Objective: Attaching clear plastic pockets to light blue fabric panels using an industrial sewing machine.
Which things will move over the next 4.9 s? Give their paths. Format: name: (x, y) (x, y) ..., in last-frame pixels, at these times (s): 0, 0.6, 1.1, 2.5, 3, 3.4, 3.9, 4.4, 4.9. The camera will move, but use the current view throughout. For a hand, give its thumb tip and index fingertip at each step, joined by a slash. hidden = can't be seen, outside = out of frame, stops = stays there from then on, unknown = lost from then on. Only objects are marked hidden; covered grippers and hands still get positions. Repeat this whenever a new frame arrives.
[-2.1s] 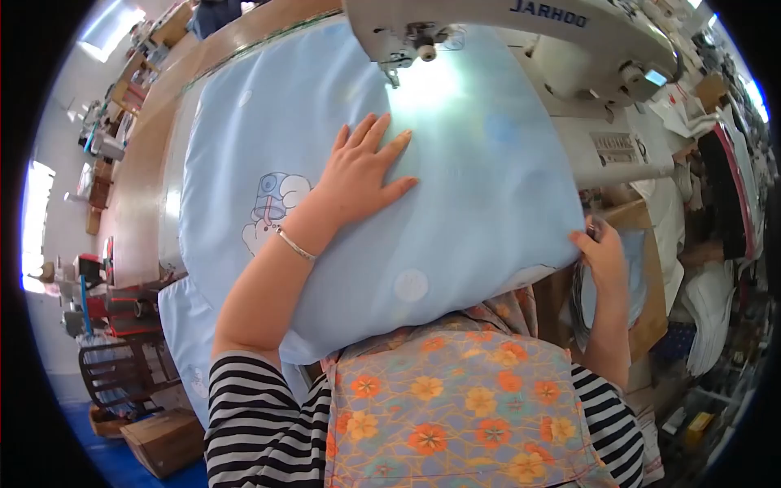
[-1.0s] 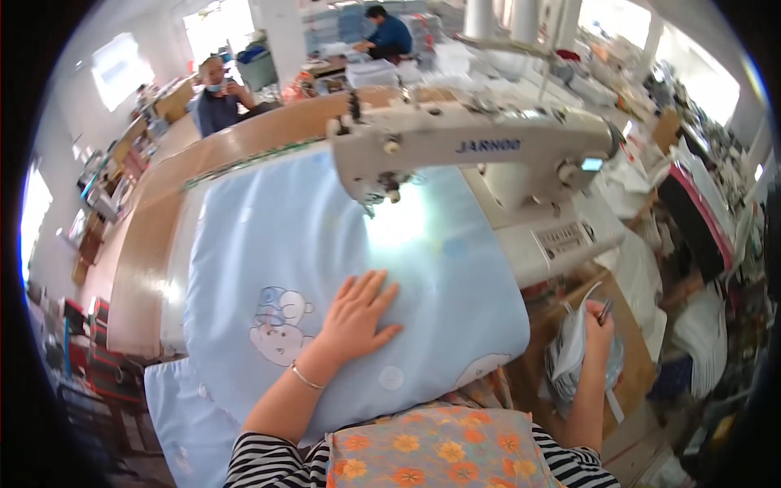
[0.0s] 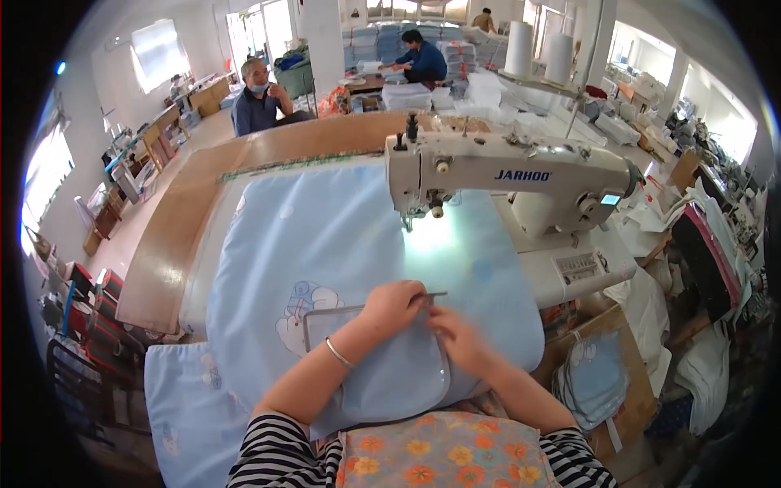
light blue fabric panel: (372, 268) (372, 268) (372, 268) (372, 268) (382, 290) (367, 299) (368, 295) (347, 287) (367, 277)
clear plastic pocket with gray trim: (378, 354) (383, 359) (379, 352) (357, 268) (366, 262) (355, 261) (355, 259) (343, 258) (351, 253)
metal thread snips: (440, 305) (449, 305) (443, 292) (437, 271) (421, 289) (420, 281) (426, 287) (434, 295) (502, 323)
left hand: (423, 300)/(422, 292) (411, 300)/(414, 294) (406, 309)/(408, 297) (411, 249)/(410, 237) (355, 290)/(357, 266) (219, 328)/(202, 315) (297, 303)/(294, 271) (310, 302)/(315, 294) (408, 286)/(413, 261)
right hand: (439, 329)/(428, 319) (431, 298)/(429, 291) (426, 299)/(427, 296) (444, 272)/(427, 259) (436, 281)/(418, 270) (433, 280)/(417, 269) (428, 283)/(416, 273) (438, 289)/(421, 277) (493, 315)/(484, 301)

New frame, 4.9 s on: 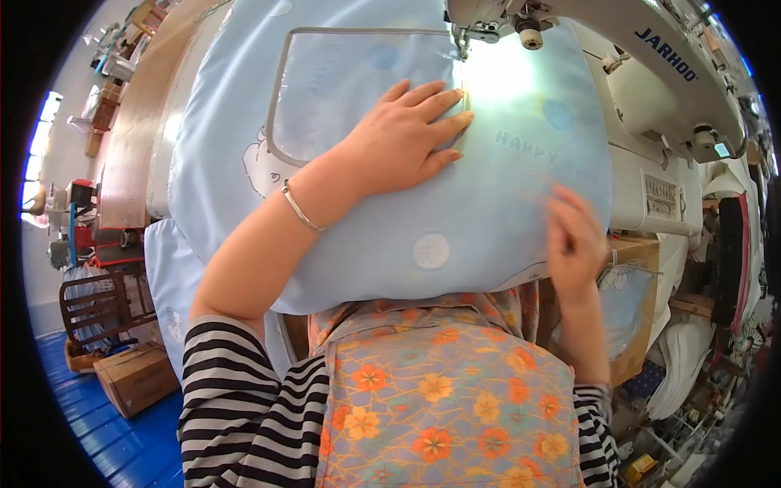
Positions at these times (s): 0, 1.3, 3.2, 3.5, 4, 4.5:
light blue fabric panel: (390, 134) (407, 138) (414, 151) (421, 147) (418, 158) (414, 153)
clear plastic pocket with gray trim: (364, 91) (362, 47) (358, 84) (365, 87) (376, 78) (377, 67)
metal thread snips: (566, 239) (535, 302) (626, 270) (658, 221) (650, 241) (542, 304)
left hand: (452, 149)/(466, 112) (447, 84)/(460, 77) (459, 89)/(459, 76) (457, 94)/(457, 77) (459, 110)/(465, 83) (466, 104)/(469, 81)
right hand: (556, 222)/(554, 202) (539, 285)/(540, 278) (600, 265)/(606, 263) (637, 213)/(639, 205) (627, 237)/(629, 228) (568, 277)/(556, 274)

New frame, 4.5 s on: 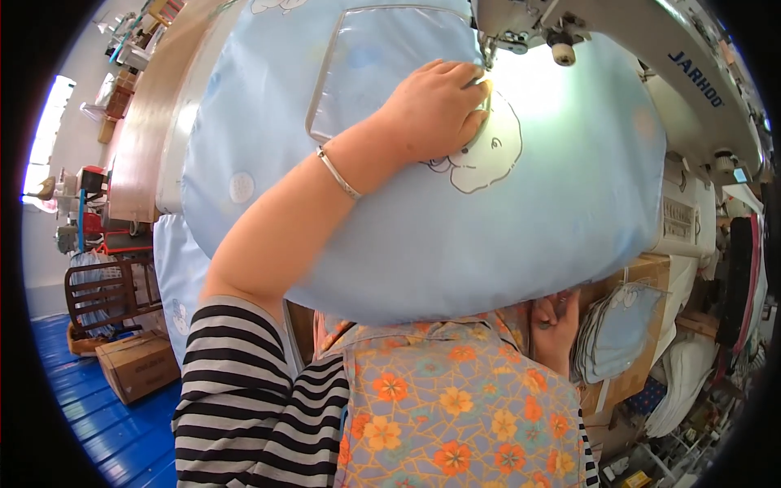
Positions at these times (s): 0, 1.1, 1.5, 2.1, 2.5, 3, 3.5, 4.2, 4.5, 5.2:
light blue fabric panel: (427, 165) (438, 168) (431, 168) (419, 158) (417, 154) (421, 162) (393, 110) (403, 133) (404, 112) (410, 86)
clear plastic pocket with gray trim: (390, 73) (389, 51) (384, 56) (375, 55) (369, 69) (370, 90) (379, 86) (386, 91) (388, 71) (396, 30)
metal thread snips: (549, 317) (632, 292) (656, 233) (526, 291) (583, 275) (666, 203) (496, 166) (482, 184) (486, 159) (493, 101)
left hand: (481, 114)/(485, 91) (473, 108)/(474, 86) (475, 107)/(471, 85) (472, 98)/(466, 78) (452, 95)/(464, 85) (468, 101)/(469, 87) (450, 151)/(467, 121) (274, 158)/(293, 137) (277, 138)/(295, 118) (297, 85)/(314, 73)
right hand: (576, 291)/(566, 288) (613, 266)/(620, 265) (641, 218)/(648, 213) (498, 284)/(504, 273) (550, 272)/(547, 264) (641, 196)/(636, 188) (510, 157)/(493, 136) (503, 178)/(487, 163) (503, 155)/(489, 137) (509, 105)/(493, 87)

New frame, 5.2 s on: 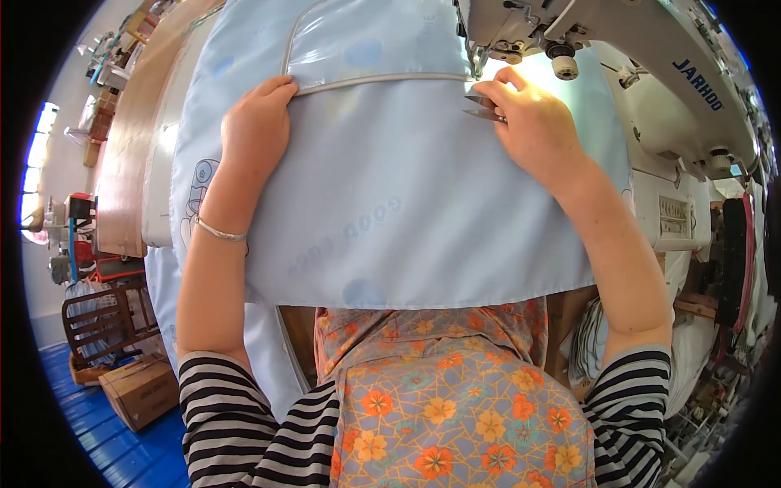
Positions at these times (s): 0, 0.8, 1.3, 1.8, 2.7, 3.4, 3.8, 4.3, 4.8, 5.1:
light blue fabric panel: (397, 98) (334, 114) (371, 80) (314, 37) (230, 139) (228, 144) (231, 146) (238, 137) (180, 167) (118, 273)
clear plastic pocket with gray trim: (378, 37) (374, 31) (374, 31) (374, 31) (203, 106) (189, 129) (187, 133) (197, 123) (154, 169) (112, 213)
metal thread snips: (486, 109) (462, 146) (649, 236) (572, 142) (577, 143) (570, 143) (570, 148) (571, 149) (547, 163) (415, 182)
left hand: (276, 103)/(293, 88) (268, 212)/(259, 181) (399, 273)/(420, 233) (351, 170)/(363, 139) (178, 300)/(179, 283) (152, 300)/(144, 292) (149, 301)/(142, 293) (152, 289)/(154, 284) (80, 317)/(81, 302) unknown
right hand: (502, 112)/(485, 94) (467, 155)/(449, 109) (636, 231)/(647, 211) (559, 137)/(564, 108) (561, 138)/(553, 120) (556, 138)/(552, 122) (555, 143)/(548, 127) (554, 144)/(552, 126) (517, 160)/(520, 126) (390, 183)/(369, 134)

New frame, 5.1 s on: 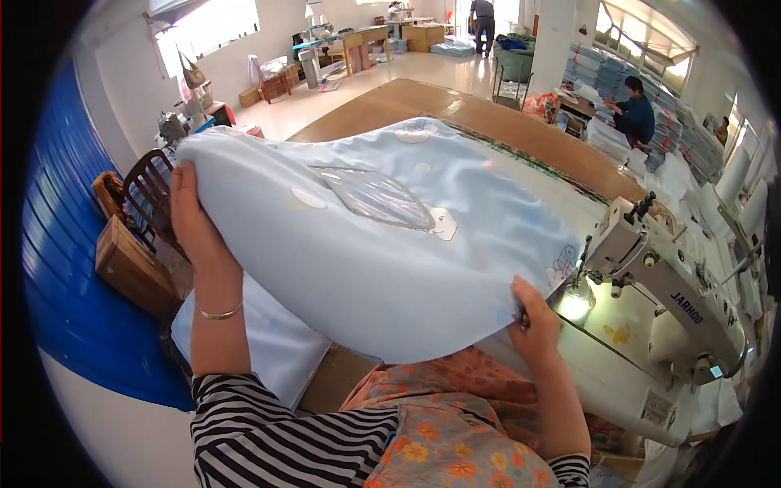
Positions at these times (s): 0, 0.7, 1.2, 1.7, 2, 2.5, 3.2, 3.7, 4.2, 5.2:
light blue fabric panel: (378, 232) (420, 190) (413, 238) (396, 243) (390, 208) (409, 250) (431, 261) (407, 253) (401, 244) (376, 215)
metal thread snips: (522, 320) (558, 312) (589, 297) (615, 287) (602, 298) (578, 315) (545, 337) (554, 368) (543, 361) (543, 363)
left hand: (187, 158)/(204, 147) (269, 174)/(256, 172) (267, 214)/(269, 213) (223, 180)/(222, 182) (182, 111)/(182, 111) (290, 188)/(283, 178) (362, 351)/(375, 353) (278, 286)/(293, 279) (343, 329)/(358, 320) (240, 248)/(245, 249)
right hand: (508, 314)/(519, 284) (565, 274)/(567, 286) (574, 284)/(578, 288) (601, 269)/(605, 271) (633, 194)/(632, 201) (536, 276)/(525, 249) (547, 333)/(536, 313) (557, 356)/(547, 339) (549, 358)/(535, 334) (544, 355)/(537, 336)

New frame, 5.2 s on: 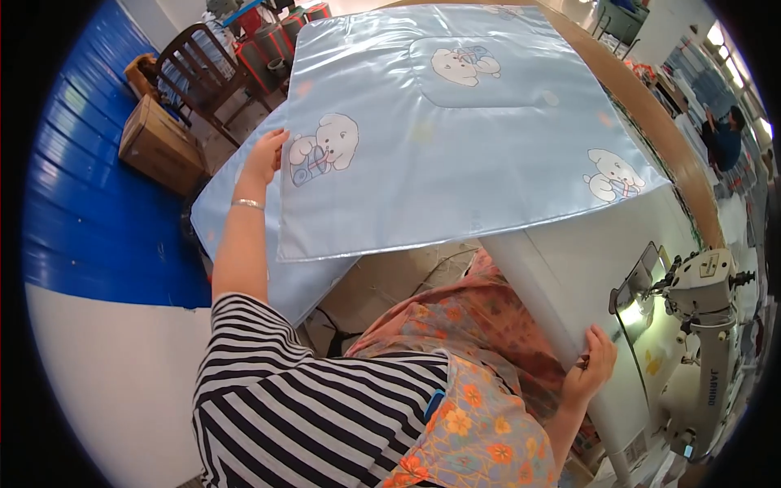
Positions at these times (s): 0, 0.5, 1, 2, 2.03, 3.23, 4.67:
light blue fabric panel: (458, 122) (483, 133) (640, 101) hidden hidden hidden hidden
metal thread snips: (583, 361) (576, 363) (559, 358) (593, 381) (593, 381) (594, 387) (595, 373)
light blue fabric panel: (275, 262) (275, 262) (275, 262) (275, 262) (275, 262) (293, 203) (602, 307)
left hand: (284, 129)/(290, 130) (354, 123)/(358, 115) (615, 138)/(611, 139) (373, 235)/(375, 207) (373, 235)/(375, 207) (329, 272)/(329, 265) (640, 262)/(631, 263)
right hand: (587, 353)/(590, 331) (584, 357)/(587, 333) (565, 355)/(574, 334) (602, 358)/(601, 343) (602, 359)/(601, 344) (605, 366)/(604, 350) (589, 353)/(618, 335)

